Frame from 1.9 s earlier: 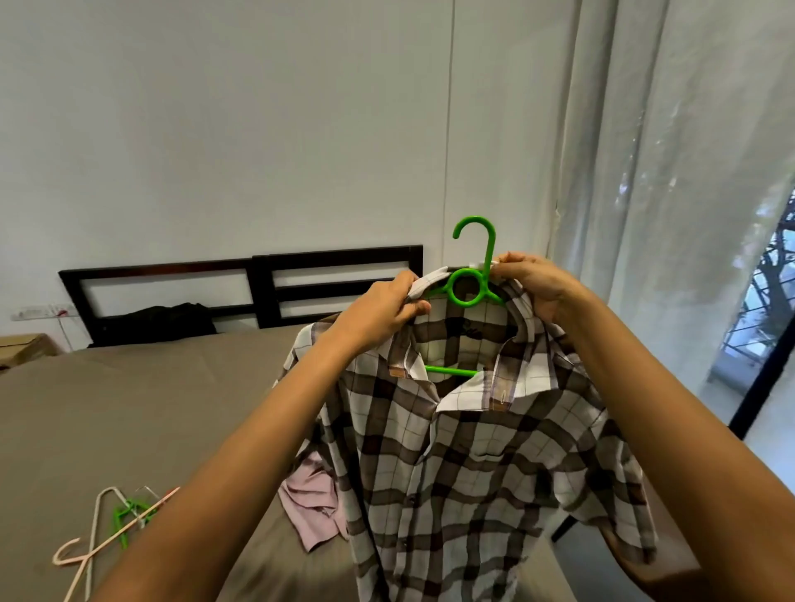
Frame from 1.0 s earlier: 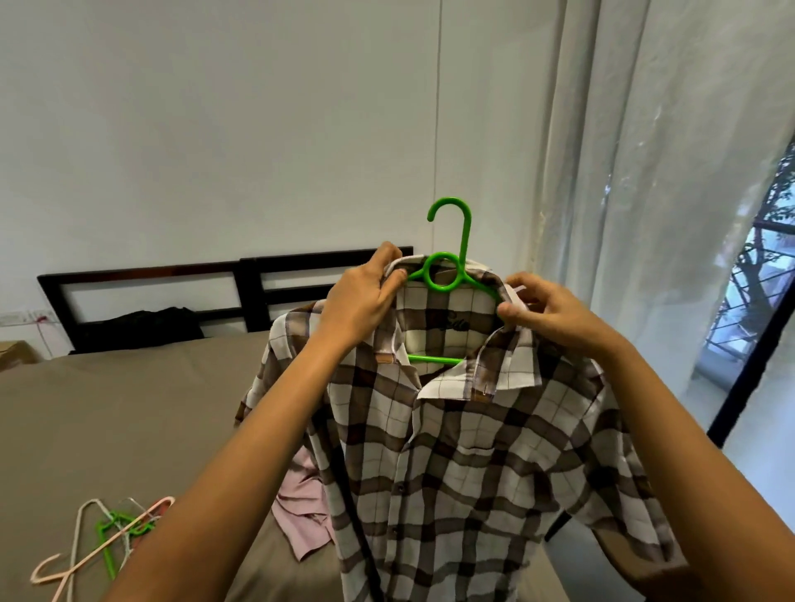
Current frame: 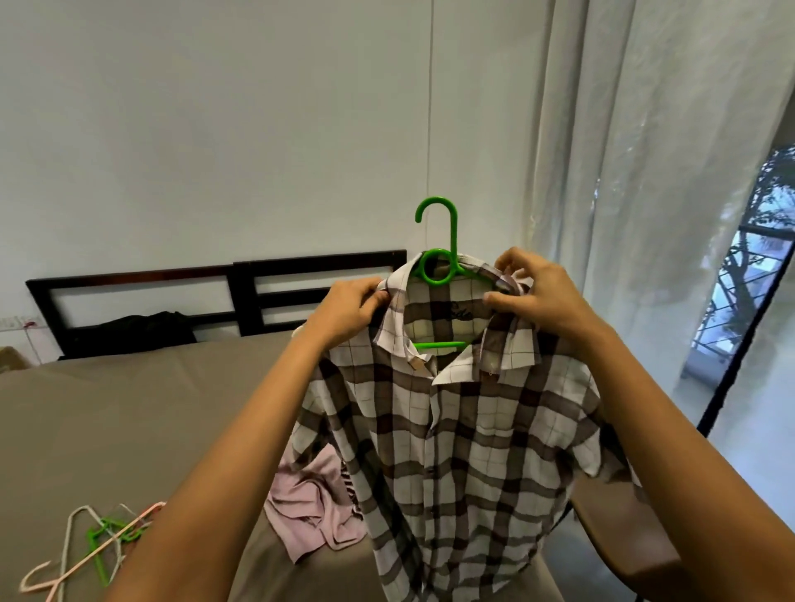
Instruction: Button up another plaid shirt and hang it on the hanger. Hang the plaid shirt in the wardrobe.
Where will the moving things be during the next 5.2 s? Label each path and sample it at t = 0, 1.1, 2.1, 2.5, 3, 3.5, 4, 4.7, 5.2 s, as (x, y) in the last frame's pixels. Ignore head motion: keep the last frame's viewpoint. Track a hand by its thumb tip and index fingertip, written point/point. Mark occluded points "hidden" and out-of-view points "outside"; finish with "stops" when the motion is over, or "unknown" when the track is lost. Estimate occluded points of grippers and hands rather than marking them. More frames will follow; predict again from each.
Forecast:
brown and white plaid shirt: (447, 428) (485, 393) hidden hidden hidden hidden hidden hidden hidden
green plastic hanger: (437, 279) (489, 242) hidden hidden hidden hidden hidden hidden hidden
left hand: (384, 291)/(387, 300) (422, 252)/(425, 257) unknown
right hand: (487, 291)/(495, 275) (570, 275)/(567, 264) unknown

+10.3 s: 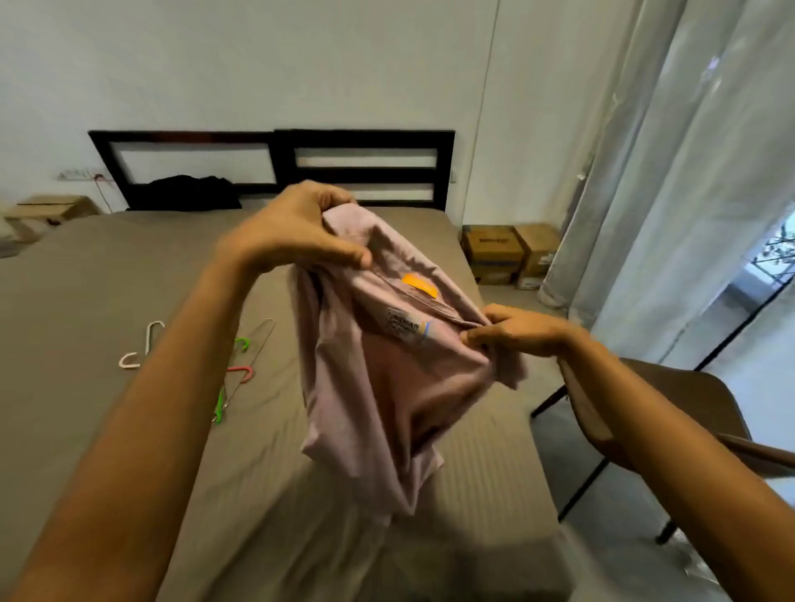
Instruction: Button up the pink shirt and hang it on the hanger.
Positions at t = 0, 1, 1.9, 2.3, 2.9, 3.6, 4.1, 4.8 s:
pink button-up shirt: (391, 366) (403, 455) (404, 432) (410, 452) (402, 447) (400, 447) (404, 440) (400, 434)
left hand: (373, 264)/(363, 243) (326, 359)/(310, 357) (357, 383)/(344, 370) (352, 459)/(338, 470) (364, 555)/(349, 555) (352, 513)/(349, 511) (401, 449)/(382, 435) (408, 484)/(402, 480)
right hand: (457, 346)/(459, 349) (435, 365)/(442, 361) (440, 369)/(449, 360) (486, 453)/(495, 452) (453, 543)/(457, 522) (460, 536)/(466, 534) (473, 534)/(481, 546) (455, 493)/(460, 494)

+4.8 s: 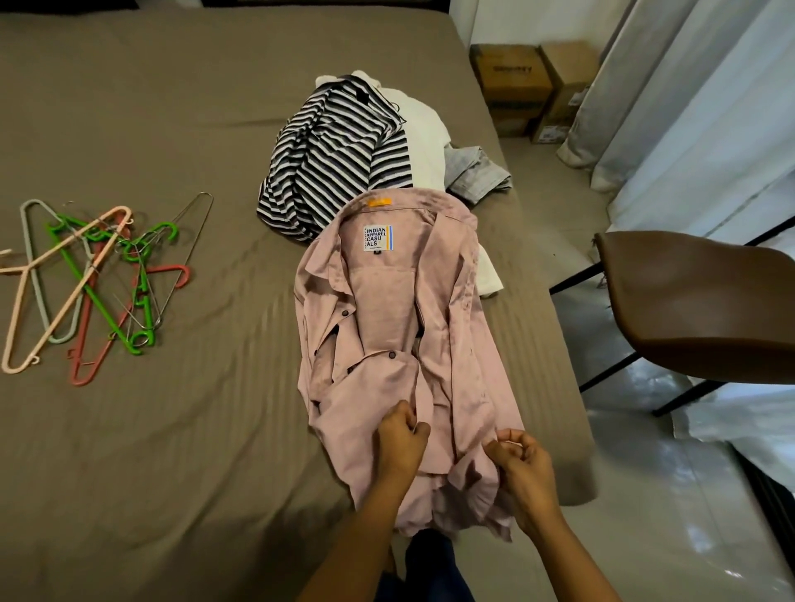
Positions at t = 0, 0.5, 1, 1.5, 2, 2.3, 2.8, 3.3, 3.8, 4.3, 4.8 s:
pink button-up shirt: (404, 354) (403, 374) (402, 384) (404, 390) (402, 392) (402, 394) (404, 396) (408, 398) (408, 389) stops
left hand: (419, 426)/(411, 427) (442, 507)/(457, 547) (431, 520)/(420, 495) (416, 502)/(418, 505) (394, 496)/(402, 500) (411, 497)/(405, 482) (412, 501)/(398, 482) (418, 508)/(408, 518) (420, 526)/(401, 518) (408, 475)/(417, 507) (424, 510)/(416, 506)
right hand: (486, 444)/(492, 444) (446, 507)/(452, 485) (441, 504)/(437, 497) (428, 509)/(429, 517) (439, 502)/(436, 501) (426, 506)/(422, 508) (428, 522)/(424, 526) (441, 534)/(427, 546) (439, 516)/(435, 528) (420, 509)/(417, 490) (442, 496)/(444, 503)

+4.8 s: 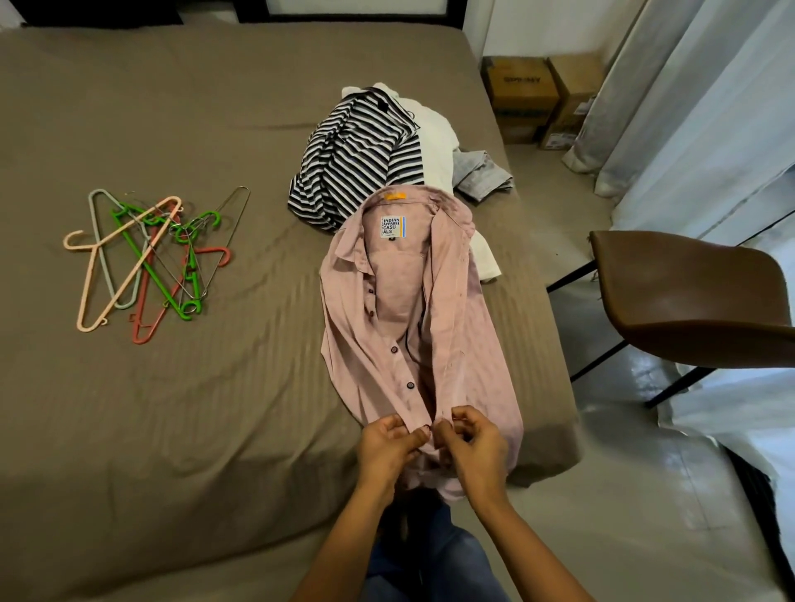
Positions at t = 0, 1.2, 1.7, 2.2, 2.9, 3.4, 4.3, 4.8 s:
left hand: (425, 433)/(419, 430) (424, 442)/(419, 429) (426, 438)/(409, 434) (426, 434)/(408, 438) (426, 424)/(426, 427) (421, 428)/(418, 433) (418, 426)/(425, 419) (413, 401)/(407, 404)
right hand: (440, 420)/(441, 423) (434, 448)/(430, 444) (431, 435)/(434, 442) (433, 436)/(428, 439) (425, 436)/(423, 431) (427, 434)/(428, 439) (417, 408)/(420, 406) (443, 408)/(439, 414)

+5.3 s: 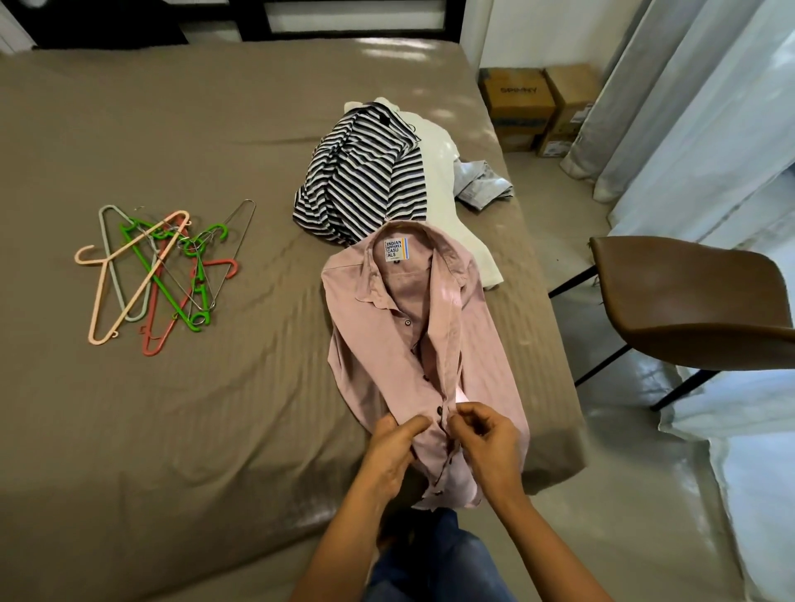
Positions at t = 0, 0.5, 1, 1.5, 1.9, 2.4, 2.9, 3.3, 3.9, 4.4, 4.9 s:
left hand: (428, 419)/(425, 412) (434, 417)/(430, 423) (442, 410)/(429, 415) (441, 409)/(422, 414) (440, 406)/(423, 426) (426, 413)/(422, 421) (429, 420)/(421, 419) (419, 417)/(404, 414) (425, 409)/(423, 394) (416, 387)/(417, 405) (419, 381)/(404, 386)
right hand: (451, 416)/(450, 411) (449, 419)/(445, 416) (449, 418)/(447, 411) (445, 420)/(441, 417) (440, 424)/(440, 424) (444, 428)/(437, 430) (449, 425)/(445, 423) (444, 426)/(438, 430) (433, 422)/(435, 420) (432, 392)/(430, 393) (466, 391)/(458, 392)

